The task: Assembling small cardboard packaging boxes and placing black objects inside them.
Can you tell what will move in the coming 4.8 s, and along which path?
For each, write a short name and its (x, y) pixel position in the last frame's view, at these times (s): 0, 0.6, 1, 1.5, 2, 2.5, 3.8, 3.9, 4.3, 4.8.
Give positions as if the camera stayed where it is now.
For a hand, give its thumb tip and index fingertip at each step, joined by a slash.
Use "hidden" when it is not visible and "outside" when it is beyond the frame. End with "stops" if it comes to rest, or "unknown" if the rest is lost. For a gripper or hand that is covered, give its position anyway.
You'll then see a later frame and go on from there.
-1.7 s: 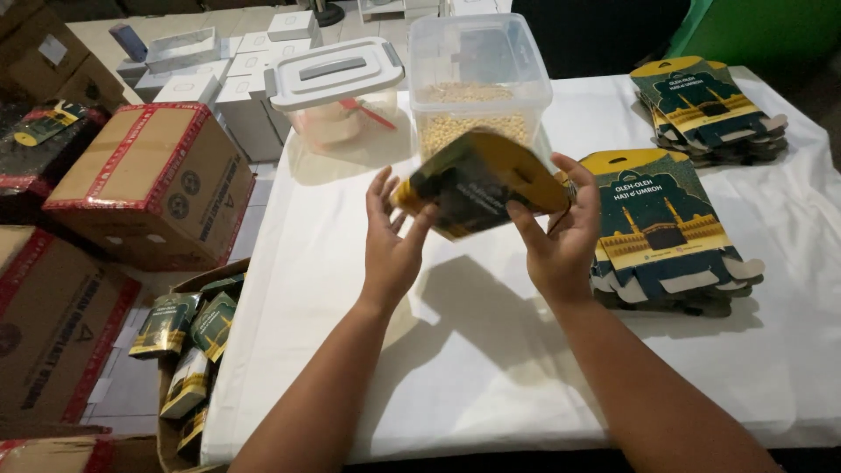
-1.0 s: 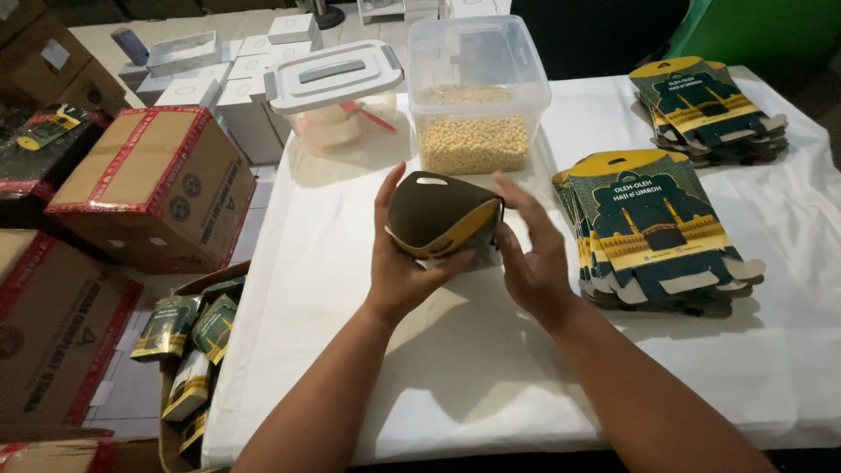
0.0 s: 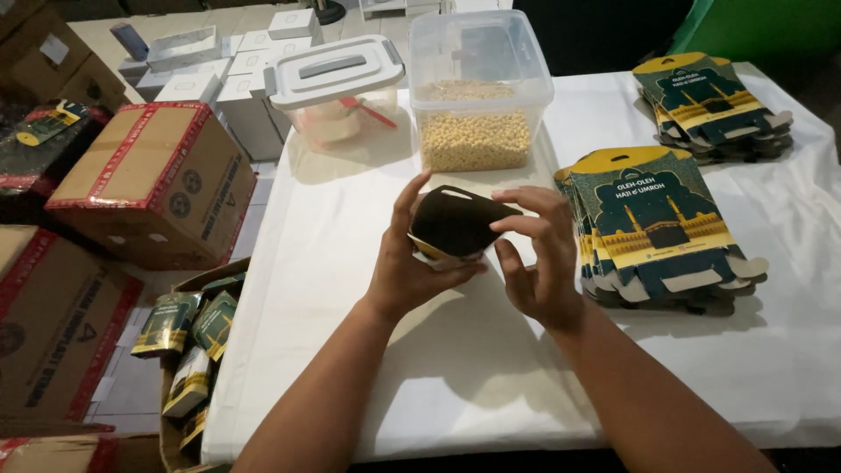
green and yellow cardboard gift box: (459, 227) (452, 228) (452, 228) (451, 233) (446, 236) (451, 235) (121, 264) (140, 285) hidden hidden
left hand: (478, 266)/(420, 171) (417, 221)/(425, 177) (410, 217)/(423, 184) (429, 222)/(414, 221) (414, 212)/(419, 233) (414, 214)/(430, 184) (85, 300)/(86, 290) (85, 317)/(73, 313) (181, 252)/(183, 244) (479, 239)/(468, 214)
right hand: (503, 241)/(491, 226) (469, 239)/(467, 209) (472, 233)/(494, 200) (471, 237)/(496, 218) (429, 262)/(429, 216) (495, 209)/(494, 207) (442, 284)/(438, 264) (442, 286)/(437, 264) (448, 282)/(443, 256) (566, 236)/(580, 205)

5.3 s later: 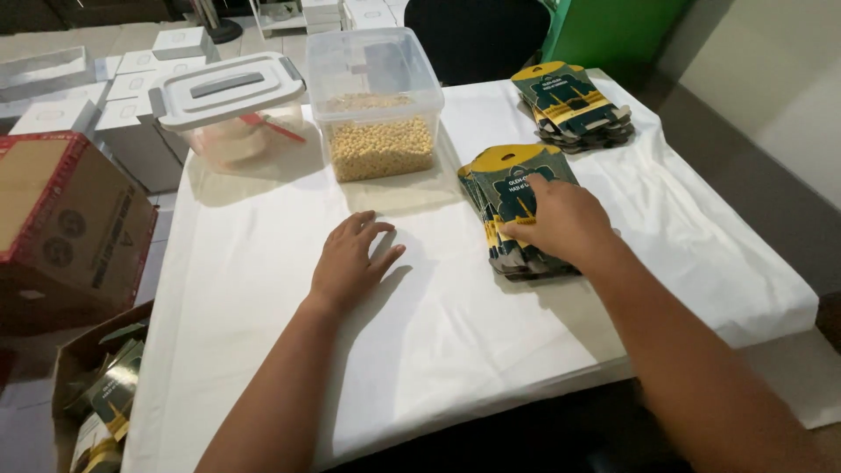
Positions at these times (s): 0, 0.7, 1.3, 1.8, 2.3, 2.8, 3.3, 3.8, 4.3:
green and yellow cardboard gift box: (536, 204) (383, 193) (352, 190) (350, 192) (356, 195) (359, 202) (343, 188) (339, 187) (338, 184)
left hand: (401, 245)/(390, 229) (296, 201)/(350, 200) (354, 213)/(337, 185) (388, 241)/(331, 172) (375, 227)/(346, 191) (350, 221)/(354, 210) (364, 224)/(373, 201) (374, 234)/(354, 204) (368, 229)/(360, 229)
right hand: (507, 228)/(533, 184) (414, 190)/(409, 168) (391, 212)/(395, 167) (386, 229)/(413, 161) (395, 213)/(391, 174) (406, 214)/(404, 193) (379, 244)/(407, 196) (381, 233)/(378, 216) (372, 230)/(372, 221)

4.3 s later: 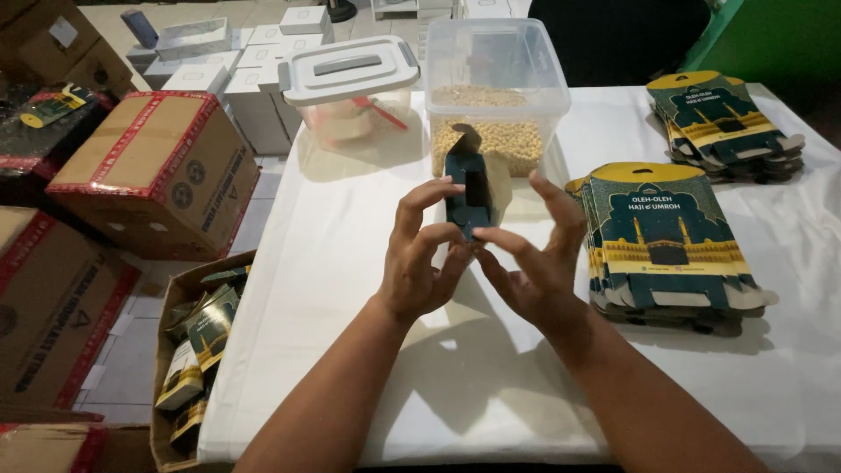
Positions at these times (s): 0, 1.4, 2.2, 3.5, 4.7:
green and yellow cardboard gift box: (473, 200) (490, 211) (488, 208) (495, 215) (476, 217)
left hand: (472, 241)/(464, 239) (488, 256)/(498, 237) (488, 250)/(476, 236) (488, 240)/(482, 213) (479, 240)/(487, 220)
right hand: (474, 241)/(477, 232) (505, 245)/(515, 234) (498, 248)/(488, 229) (492, 224)/(507, 225) (490, 226)/(493, 213)

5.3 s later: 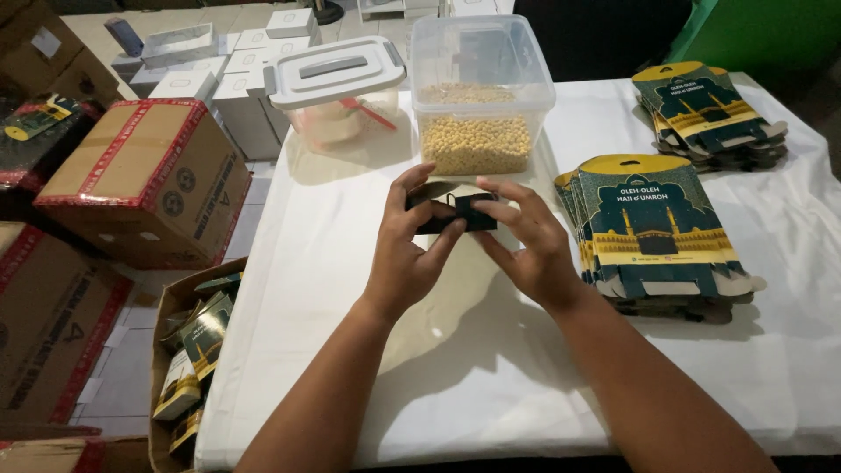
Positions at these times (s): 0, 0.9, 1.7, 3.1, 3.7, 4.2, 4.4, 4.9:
green and yellow cardboard gift box: (455, 213) (460, 211) (453, 209) (477, 220) (465, 217) (473, 222) (473, 222) (480, 202)
left hand: (463, 223)/(455, 218) (435, 215)/(397, 174) (473, 248)/(448, 211) (497, 259)/(473, 215) (448, 234)/(435, 185) (474, 267)/(451, 213) (475, 264)/(450, 213) (453, 224)/(433, 181)
right hand: (470, 232)/(470, 203) (458, 264)/(487, 209) (499, 274)/(471, 220) (488, 229)/(516, 177) (476, 240)/(509, 181) (469, 259)/(499, 210) (469, 257)/(500, 210) (482, 224)/(563, 156)

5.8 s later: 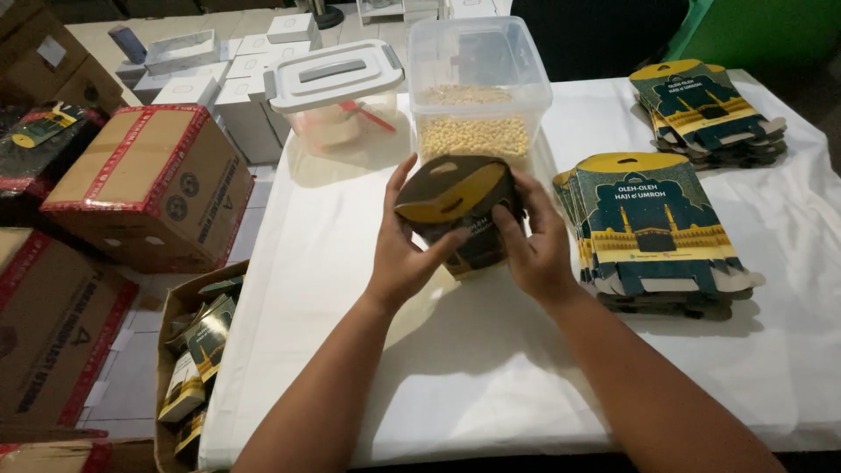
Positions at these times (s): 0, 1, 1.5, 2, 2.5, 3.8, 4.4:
green and yellow cardboard gift box: (460, 214) (467, 228) (451, 223) stops
left hand: (469, 239)/(409, 158) (473, 258)/(451, 175) (472, 254)/(419, 165) (426, 222)/(412, 166) (417, 208)/(421, 174) (409, 196)/(420, 219) (458, 237)/(415, 186)
right hand: (497, 211)/(502, 171) (495, 234)/(478, 224) (495, 219)/(490, 217) (481, 225)/(485, 204) (476, 226)/(491, 200) (475, 230)/(471, 196) (483, 228)/(480, 196)

